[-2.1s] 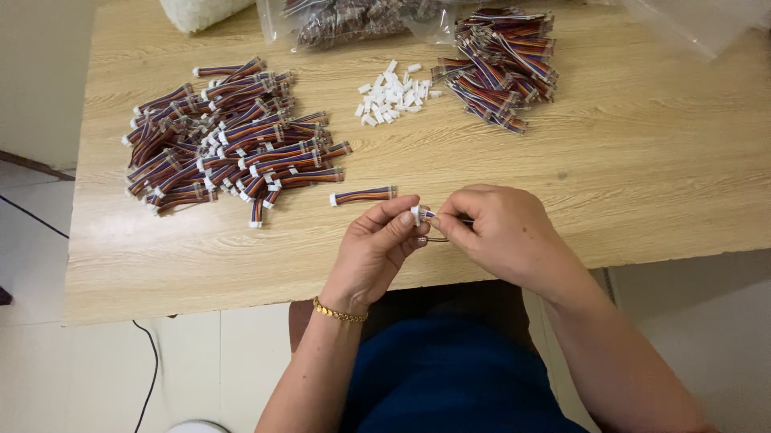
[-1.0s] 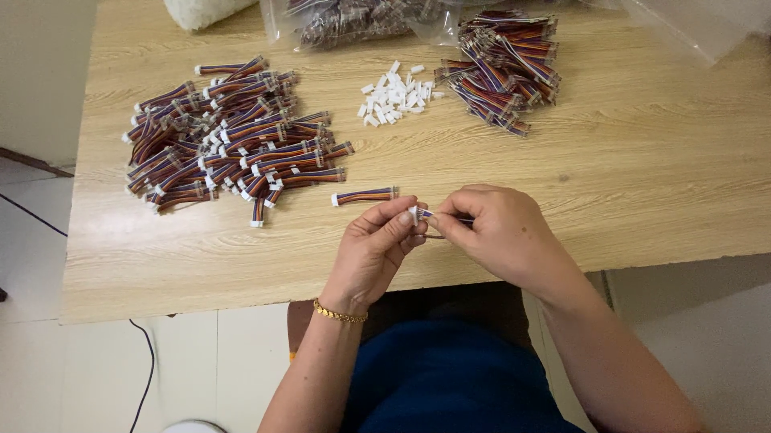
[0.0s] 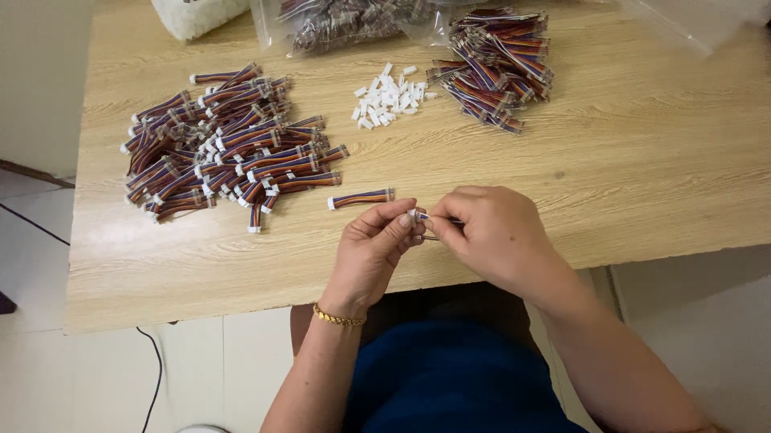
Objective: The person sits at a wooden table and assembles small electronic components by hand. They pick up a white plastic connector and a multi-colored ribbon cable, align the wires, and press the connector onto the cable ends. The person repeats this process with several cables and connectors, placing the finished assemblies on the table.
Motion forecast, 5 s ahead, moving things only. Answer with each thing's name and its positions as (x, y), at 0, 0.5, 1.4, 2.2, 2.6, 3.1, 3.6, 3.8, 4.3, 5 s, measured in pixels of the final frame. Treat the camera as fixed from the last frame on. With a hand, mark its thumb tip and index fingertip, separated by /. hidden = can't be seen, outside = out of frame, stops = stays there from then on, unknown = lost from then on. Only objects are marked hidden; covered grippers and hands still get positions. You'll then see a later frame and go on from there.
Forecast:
multicolored ribbon cable: (447, 220) (440, 218) (434, 216) (433, 215) (431, 218) (428, 217) (428, 196) (429, 191) (426, 193) (439, 194)
white plastic connector: (413, 215) (411, 211) (414, 211) (412, 211) (412, 213) (410, 213) (398, 193) (401, 180) (394, 180) (410, 182)
left hand: (407, 219)/(412, 201) (408, 215)/(411, 197) (413, 215)/(416, 204) (414, 217)/(415, 205) (413, 219)/(415, 206) (412, 217)/(412, 205) (398, 192)/(400, 182) (372, 185)/(391, 182) (402, 196)/(408, 197) (401, 200)/(401, 193)
right hand: (432, 220)/(444, 227) (429, 212)/(439, 222) (430, 210)/(440, 215) (431, 210)/(443, 216) (427, 213)/(441, 218) (423, 213)/(435, 216) (436, 203)/(435, 208) (439, 193)/(437, 201) (430, 201)/(429, 203) (427, 204)/(432, 207)

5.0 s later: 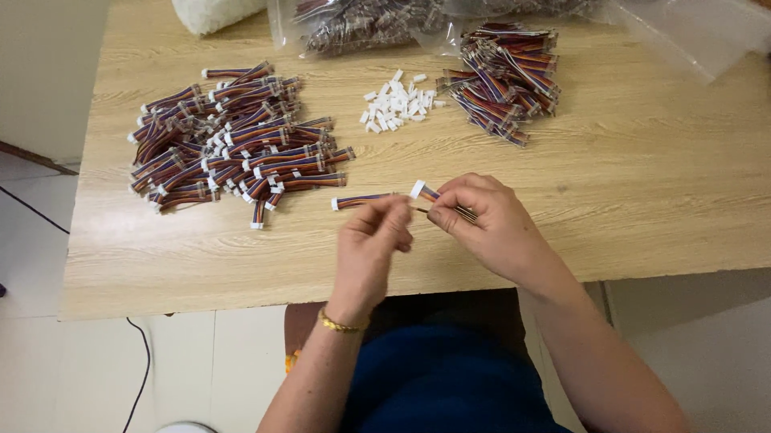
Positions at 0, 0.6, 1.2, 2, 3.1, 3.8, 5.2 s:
multicolored ribbon cable: (445, 202) (431, 214) (431, 214) (426, 215) (424, 216) (422, 214) (372, 201)
white plastic connector: (417, 189) (405, 205) (407, 212) (406, 211) (403, 211) (407, 210) (334, 204)
left hand: (406, 206)/(406, 199) (397, 204)/(408, 195) (400, 211)/(411, 203) (401, 208)/(408, 203) (398, 211)/(404, 204) (403, 212)/(406, 202) (326, 200)/(319, 181)
right hand: (432, 211)/(436, 214) (424, 241)/(430, 248) (436, 225)/(444, 234) (432, 224)/(440, 233) (428, 221)/(436, 231) (429, 218)/(434, 226) (506, 128)/(512, 111)

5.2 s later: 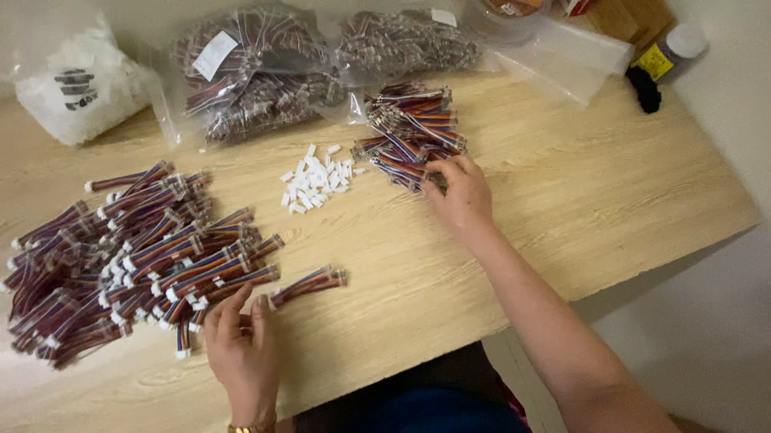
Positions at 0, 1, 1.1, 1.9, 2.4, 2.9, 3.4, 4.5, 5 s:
multicolored ribbon cable: hidden hidden (420, 170) (385, 318) (393, 348) (391, 337) (395, 336) (393, 332) (390, 325)
left hand: (259, 304)/(247, 284) (299, 305)/(298, 291) (300, 305)/(300, 292) (380, 326)/(388, 325) (386, 323)/(394, 316) (392, 329)/(397, 321) (393, 326)/(399, 325) (382, 344)/(388, 344) (383, 331)/(381, 335)
right hand: (426, 184)/(428, 168) (412, 174)/(420, 174) (417, 168)/(422, 165) (392, 328)/(387, 289) (391, 307)/(388, 306) (390, 306)/(388, 308) (394, 310)/(392, 314) (398, 325)/(406, 317) (396, 319)/(403, 318)

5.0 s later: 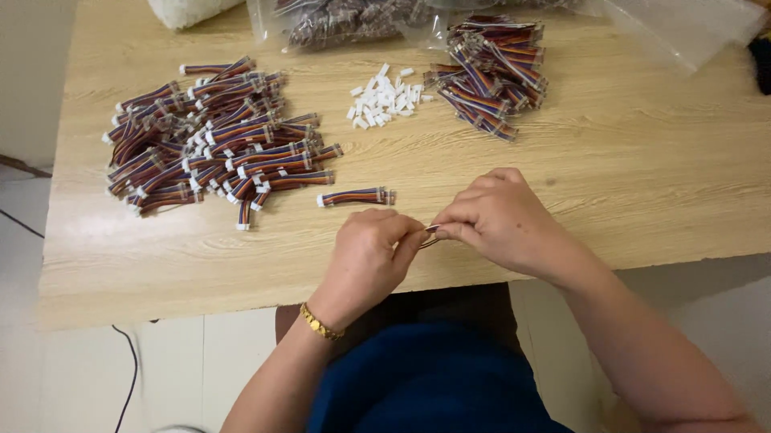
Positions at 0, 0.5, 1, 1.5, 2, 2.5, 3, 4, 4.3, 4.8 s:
multicolored ribbon cable: (432, 232) (445, 250) (444, 225) (446, 225) (449, 219) (456, 224) (440, 221) (433, 158) (436, 159) (437, 179)
left hand: (426, 234)/(423, 237) (428, 250)/(428, 254) (391, 202)/(415, 209) (418, 215)/(425, 211) (427, 214)/(429, 208) (423, 210)/(428, 207) (420, 209)/(426, 209) (365, 131)/(363, 129) (366, 123)/(364, 122) (390, 172)/(394, 144)
right hand: (440, 229)/(445, 231) (444, 254)/(447, 258) (441, 220)/(440, 228) (439, 223)/(440, 233) (438, 218)/(442, 230) (439, 221)/(443, 233) (428, 216)/(429, 226) (423, 156)/(422, 164) (426, 157)/(426, 163) (425, 175)/(425, 182)

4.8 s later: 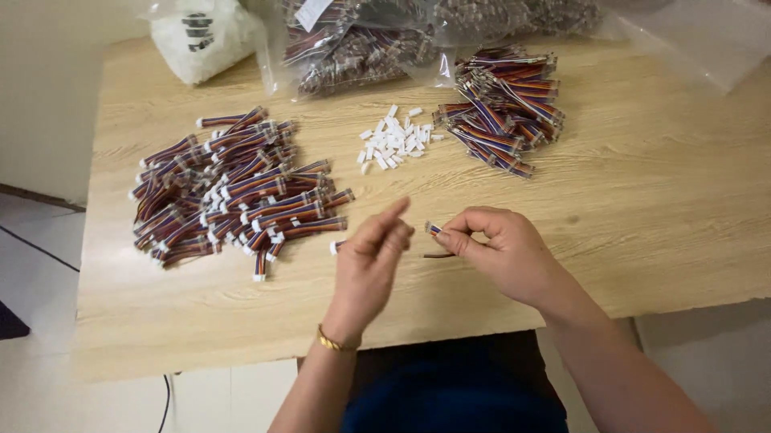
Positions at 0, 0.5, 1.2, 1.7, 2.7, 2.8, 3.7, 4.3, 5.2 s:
multicolored ribbon cable: (452, 239) (461, 288) (459, 310) (461, 306) (464, 306) (464, 306) (462, 308) (462, 303) (459, 301)
left hand: (403, 231)/(405, 203) (427, 295)/(434, 267) (411, 278)/(424, 259) stops
right hand: (438, 235)/(439, 242) (447, 281)/(447, 290) (449, 309)/(452, 316) (449, 305)/(456, 314) (451, 302)/(453, 313) (452, 303)/(454, 311) (446, 304)/(455, 318) (447, 299)/(460, 313) (443, 296)/(456, 310)

